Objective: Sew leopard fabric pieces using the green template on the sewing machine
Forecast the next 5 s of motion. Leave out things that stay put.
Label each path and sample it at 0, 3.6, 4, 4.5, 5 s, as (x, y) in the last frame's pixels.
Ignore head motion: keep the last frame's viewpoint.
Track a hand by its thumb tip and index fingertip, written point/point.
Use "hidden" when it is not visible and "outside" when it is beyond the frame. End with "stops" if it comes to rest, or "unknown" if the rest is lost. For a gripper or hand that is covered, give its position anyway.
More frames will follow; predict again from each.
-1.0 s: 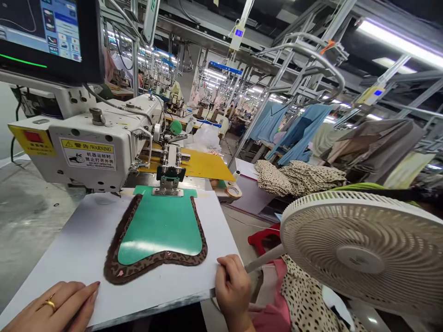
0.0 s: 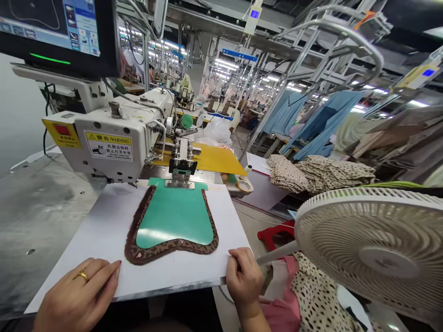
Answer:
brown leopard fabric piece with pink hearts: hidden hidden outside (130, 300) (140, 279)

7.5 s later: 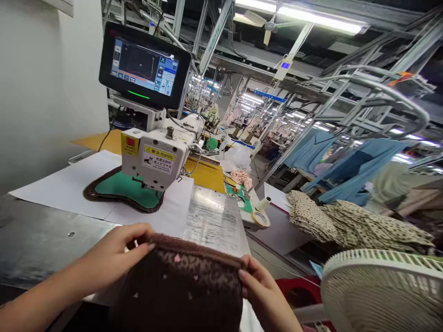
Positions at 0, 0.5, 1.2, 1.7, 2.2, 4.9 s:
brown leopard fabric piece with pink hearts: (186, 286) (205, 279) (223, 273) (221, 272) (222, 278) hidden
left hand: (155, 244)/(151, 256) (204, 220)/(196, 225) (176, 281)/(176, 294) (178, 282)/(174, 291) (179, 266)/(177, 279) unknown
right hand: (238, 273)/(240, 277) (247, 245)/(252, 251) (254, 244)/(256, 247) (251, 245)/(250, 245) (253, 262)/(252, 256) unknown

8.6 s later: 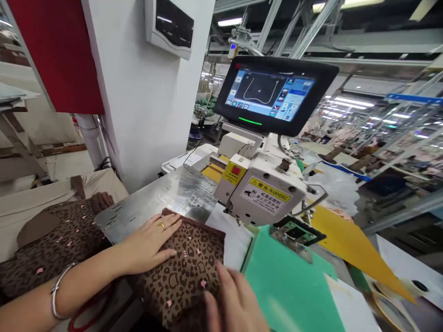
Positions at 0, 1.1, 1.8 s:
brown leopard fabric piece with pink hearts: (181, 267) (175, 261) (178, 258)
left hand: (172, 249)/(180, 225) (195, 252)/(206, 230) (156, 237)/(167, 217)
right hand: (209, 296)/(213, 266) (199, 322)/(194, 298) outside/(206, 319)

